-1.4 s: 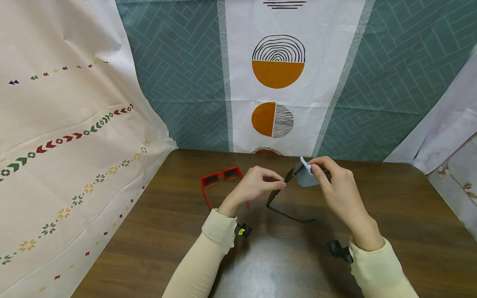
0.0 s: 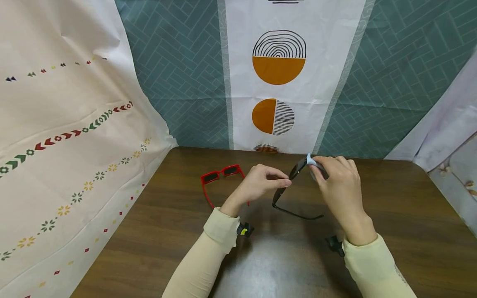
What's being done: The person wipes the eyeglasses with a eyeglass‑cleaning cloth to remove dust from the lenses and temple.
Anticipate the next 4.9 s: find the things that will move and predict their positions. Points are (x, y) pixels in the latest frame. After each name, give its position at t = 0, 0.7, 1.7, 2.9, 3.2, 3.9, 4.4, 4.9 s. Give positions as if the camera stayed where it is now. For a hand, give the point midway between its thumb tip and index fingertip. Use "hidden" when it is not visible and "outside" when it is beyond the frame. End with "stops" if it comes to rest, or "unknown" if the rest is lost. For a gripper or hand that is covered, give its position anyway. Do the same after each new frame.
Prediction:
black sunglasses: (289, 180) (286, 175) (271, 165) (281, 173) (288, 178) (287, 178) (284, 173) (280, 169)
light blue cleaning cloth: (312, 164) (316, 163) (327, 167) (321, 171) (312, 168) (310, 165) (313, 168) (324, 164)
left hand: (289, 184) (284, 178) (270, 167) (280, 178) (287, 184) (285, 183) (283, 177) (278, 172)
right hand: (311, 164) (315, 162) (325, 159) (319, 163) (308, 164) (309, 163) (313, 162) (324, 158)

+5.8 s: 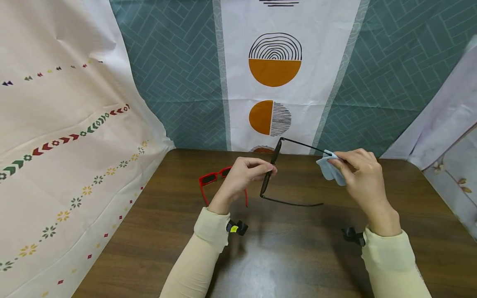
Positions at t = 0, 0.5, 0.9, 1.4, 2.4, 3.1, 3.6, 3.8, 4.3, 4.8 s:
black sunglasses: (272, 166) (262, 156) (272, 162) (276, 164) (268, 156) (269, 157) (258, 152) stops
light blue cleaning cloth: (330, 168) (338, 167) (313, 178) (283, 194) (280, 187) (276, 186) (298, 177) (303, 176) (316, 177) (325, 170)
left hand: (271, 168) (262, 157) (271, 164) (275, 165) (267, 157) (269, 158) (258, 154) stops
right hand: (330, 160) (338, 157) (310, 175) (281, 193) (283, 187) (276, 190) (296, 178) (301, 177) (313, 176) (323, 168)

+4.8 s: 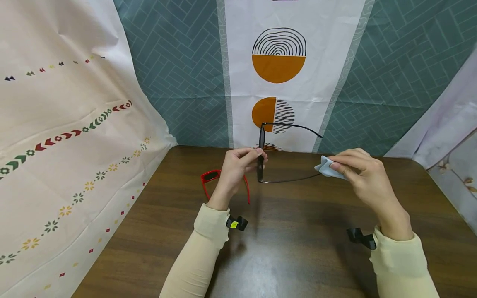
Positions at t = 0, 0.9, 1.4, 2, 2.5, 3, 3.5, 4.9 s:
black sunglasses: (262, 151) (271, 155) (270, 154) (259, 149) (258, 149) (260, 154) (266, 159) (284, 171)
light blue cleaning cloth: (329, 168) (285, 189) (277, 183) (301, 171) (312, 170) (313, 176) (304, 181) (306, 176)
left hand: (261, 153) (272, 157) (269, 154) (259, 151) (257, 151) (259, 154) (262, 160) (282, 173)
right hand: (327, 166) (283, 186) (278, 187) (300, 174) (312, 171) (309, 176) (302, 184) (304, 167)

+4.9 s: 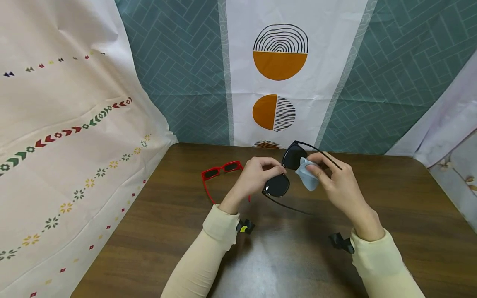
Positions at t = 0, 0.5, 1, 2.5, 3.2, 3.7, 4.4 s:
light blue cleaning cloth: (307, 174) (309, 171) (303, 165) (295, 165) (299, 169) (299, 165) (307, 165)
left hand: (283, 171) (286, 176) (285, 174) (290, 178) (285, 170) (291, 175) (288, 171)
right hand: (306, 165) (305, 162) (300, 162) (294, 164) (300, 166) (299, 160) (308, 158)

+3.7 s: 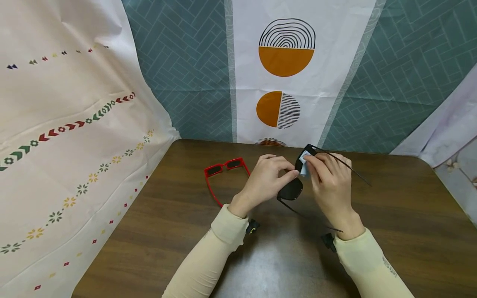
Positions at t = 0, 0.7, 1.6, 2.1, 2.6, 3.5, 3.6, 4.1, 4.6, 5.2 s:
black sunglasses: (296, 172) (293, 168) (293, 166) (292, 165) (291, 163) (291, 162) (289, 159) (286, 157) (286, 160) (288, 160)
light blue cleaning cloth: (305, 163) (312, 164) (302, 176) (304, 163) (311, 165) (312, 164) (311, 167) (291, 177) (288, 172) (280, 182)
left hand: (296, 174) (293, 169) (292, 168) (290, 165) (290, 164) (291, 162) (288, 159) (285, 156) (285, 160) (287, 160)
right hand: (305, 159) (314, 156) (302, 166) (305, 162) (309, 159) (309, 160) (310, 160) (289, 172) (287, 171) (278, 179)

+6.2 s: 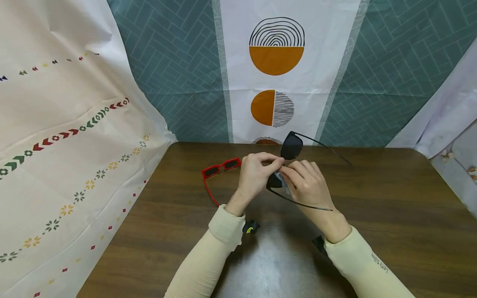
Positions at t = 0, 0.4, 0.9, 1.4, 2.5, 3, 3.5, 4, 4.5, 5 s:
black sunglasses: (283, 160) (281, 157) (277, 154) (285, 158) (278, 152) (274, 150) (275, 151) (273, 156) (275, 159) (278, 160)
light blue cleaning cloth: (280, 179) (284, 177) (282, 186) (280, 178) (279, 187) (286, 181) (305, 173) (305, 181) (300, 181) (298, 180)
left hand: (282, 161) (280, 158) (275, 152) (282, 158) (277, 150) (273, 149) (274, 150) (272, 155) (274, 156) (276, 159)
right hand: (279, 172) (283, 171) (278, 181) (279, 173) (273, 181) (285, 175) (304, 163) (300, 171) (296, 171) (293, 171)

